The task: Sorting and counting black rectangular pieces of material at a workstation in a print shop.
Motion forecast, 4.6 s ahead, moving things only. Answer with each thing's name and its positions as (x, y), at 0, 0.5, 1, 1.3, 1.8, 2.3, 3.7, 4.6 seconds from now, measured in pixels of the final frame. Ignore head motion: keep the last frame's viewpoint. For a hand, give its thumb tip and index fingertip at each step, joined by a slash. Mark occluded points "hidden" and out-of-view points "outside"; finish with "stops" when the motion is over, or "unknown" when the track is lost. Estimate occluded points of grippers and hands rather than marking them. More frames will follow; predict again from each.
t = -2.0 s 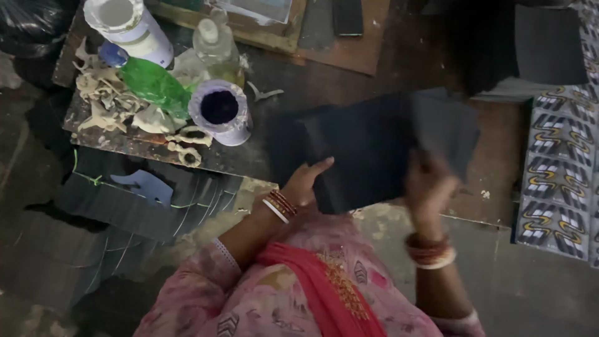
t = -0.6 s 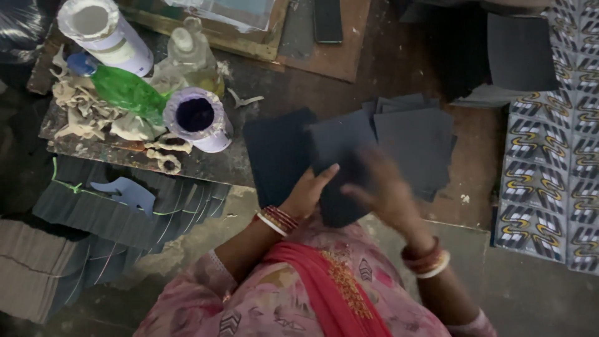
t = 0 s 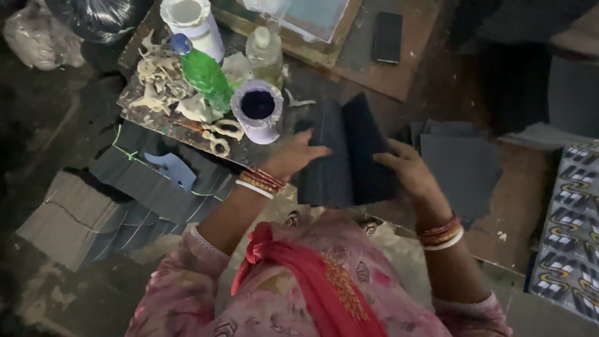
stack of black sheets: (335, 154) (339, 165) (342, 170) (340, 164) (333, 161) (335, 159) (362, 138) (361, 157)
black rectangular sheet: (367, 145) (356, 150) (396, 163) (406, 167) (387, 173) (398, 165) (450, 171) hidden
left hand: (328, 151)/(325, 135) (344, 140)/(342, 115) (366, 148)/(366, 126) (344, 139)/(340, 122) (373, 159)/(362, 141) (356, 125)/(345, 129) (334, 160)/(349, 160) (341, 157)/(360, 161)
right hand: (377, 158)/(370, 141) (353, 136)/(368, 149) (447, 122)/(444, 129) (443, 132)/(448, 153) (371, 149)/(389, 161) (401, 128)/(418, 146) (347, 178)/(344, 169) (491, 160)/(502, 137)

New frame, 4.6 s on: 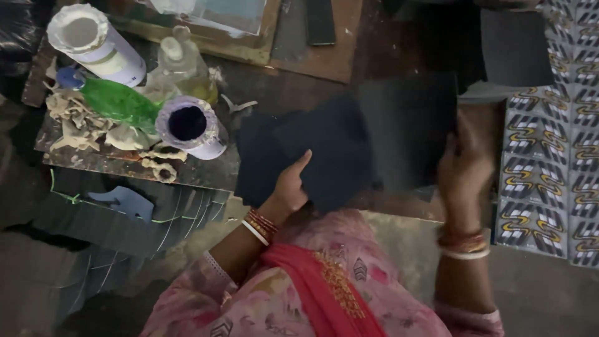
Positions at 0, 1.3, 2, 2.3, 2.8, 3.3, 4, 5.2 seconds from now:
stack of black sheets: (328, 154) (291, 166) stops
black rectangular sheet: (410, 131) (404, 157) (404, 157) (404, 157) hidden hidden hidden hidden
black rectangular sheet: hidden hidden (310, 141) (449, 111) (418, 153) (418, 153) (418, 153) hidden
black rectangular sheet: hidden hidden hidden hidden hidden (311, 147) (343, 152) (407, 147)
left hand: (309, 158)/(329, 157) (256, 162)/(247, 151) (311, 182)/(308, 156) (310, 182)/(307, 156) (262, 163)/(255, 152) (293, 161)/(295, 155) (309, 163)/(308, 149) (320, 160)/(316, 168)
right hand: (450, 135)/(457, 111) (328, 168)/(326, 150) (324, 150)/(328, 147) (483, 102)/(482, 108) (388, 146)/(392, 137) (294, 176)/(306, 153) (323, 171)/(336, 174) (356, 171)/(352, 153)

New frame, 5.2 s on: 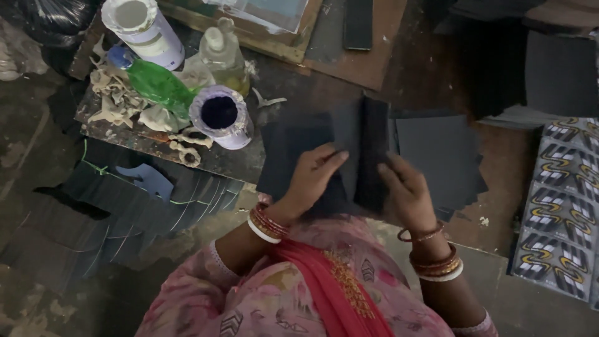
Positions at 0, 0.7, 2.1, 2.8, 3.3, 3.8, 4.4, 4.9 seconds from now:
black rectangular sheet: (373, 154) (466, 178) (431, 153) stops
black rectangular sheet: (344, 145) (323, 141) (382, 210) (400, 253) (398, 294) (401, 301) (404, 291) (404, 270)
left hand: (341, 159)/(336, 166) (295, 108)/(278, 123) (350, 197)/(352, 200) (367, 250)/(370, 244) (355, 286)/(356, 281) (366, 292)/(373, 278) (412, 318)/(418, 304) (419, 310)/(417, 307)
right hand: (377, 173)/(375, 155) (533, 147)/(527, 164) (395, 242)/(392, 231) (432, 317)/(439, 299) outside outside outside/(429, 316) (432, 297)/(434, 303)

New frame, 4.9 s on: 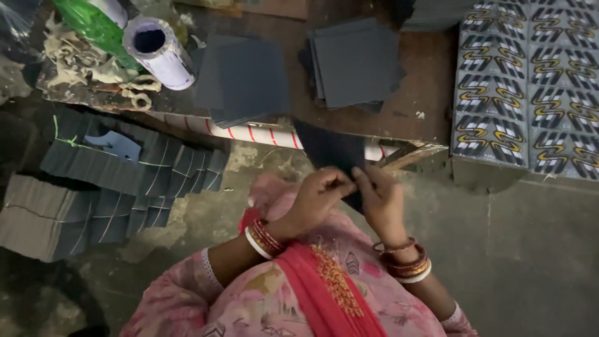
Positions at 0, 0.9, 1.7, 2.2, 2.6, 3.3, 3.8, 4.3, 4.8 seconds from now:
stack of black sheets: (245, 80) (245, 80) (245, 80) (245, 80) (251, 77) (250, 79) (261, 74) (254, 75) (251, 74)
black rectangular sheet: (335, 159) (402, 130) (359, 76) hidden hidden hidden hidden hidden hidden
left hand: (350, 189)/(349, 188) (268, 189)/(269, 180) (198, 131)/(194, 119) (225, 88)/(211, 75) (227, 99)/(221, 90) (223, 85)/(227, 89) (246, 79)/(254, 76) (234, 108)/(246, 82) (221, 88)/(237, 86)
right hand: (358, 172)/(363, 180) (426, 144)/(429, 136) (288, 119)/(300, 116) (335, 80)/(341, 74) (275, 92)/(289, 85) (277, 73)/(289, 62) (289, 69)/(298, 54) (285, 74)/(300, 59) (349, 42)/(352, 31)

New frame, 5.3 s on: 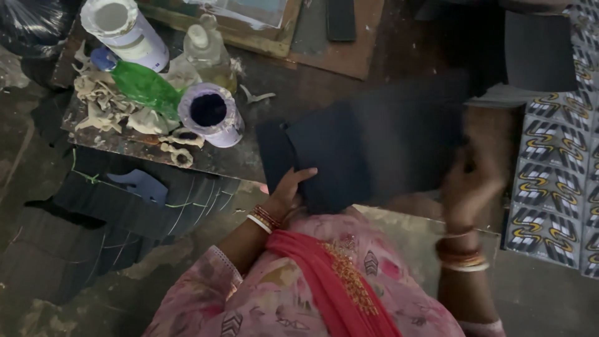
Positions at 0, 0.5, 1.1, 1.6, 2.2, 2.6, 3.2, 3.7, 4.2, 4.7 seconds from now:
stack of black sheets: (337, 157) (340, 160) (337, 161) (345, 163) (338, 163) (336, 161) (347, 164) (345, 161) (335, 162) (332, 159)
black rectangular sheet: hidden hidden (400, 146) (431, 138) hidden hidden hidden hidden hidden hidden
black rectangular sheet: hidden hidden hidden hidden hidden (400, 140) (430, 143) (430, 143) hidden hidden
black rectangular sheet: hidden hidden hidden hidden hidden hidden hidden hidden (426, 136) (414, 151)
left hand: (313, 170)/(322, 156) (309, 165)/(326, 162) (317, 167)/(325, 159) (326, 173)/(331, 162) (315, 169)/(326, 163) (315, 162)/(329, 162) (327, 170)/(333, 160) (323, 168)/(331, 158) (313, 164)/(322, 157) (305, 164)/(322, 162)
right hand: (460, 147)/(464, 137) (468, 153)/(471, 143) (452, 159)/(448, 144) (388, 159)/(387, 149) (441, 145)/(453, 123) (445, 153)/(450, 145) (386, 154)/(397, 138) (388, 151)/(395, 138) (468, 138)/(472, 119) (469, 144)/(477, 141)

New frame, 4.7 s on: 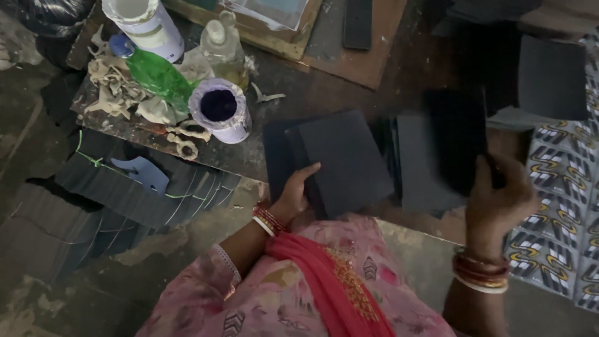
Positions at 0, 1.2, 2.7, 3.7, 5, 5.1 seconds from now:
stack of black sheets: (341, 164) (344, 171) (323, 165) (314, 167) (315, 164) (310, 165)
black rectangular sheet: (459, 140) (436, 163) hidden hidden hidden hidden
black rectangular sheet: hidden hidden hidden (343, 166) (372, 155) (426, 152)
left hand: (315, 166)/(332, 167) (339, 168)/(343, 167) (319, 152)/(316, 153) (314, 158)/(312, 161) (304, 149)/(311, 155) (296, 150)/(306, 155)
right hand: (482, 161)/(490, 159) (354, 180)/(364, 146) (347, 174)/(345, 142) (348, 168)/(346, 149) (410, 154)/(412, 135) (462, 155)/(469, 136)

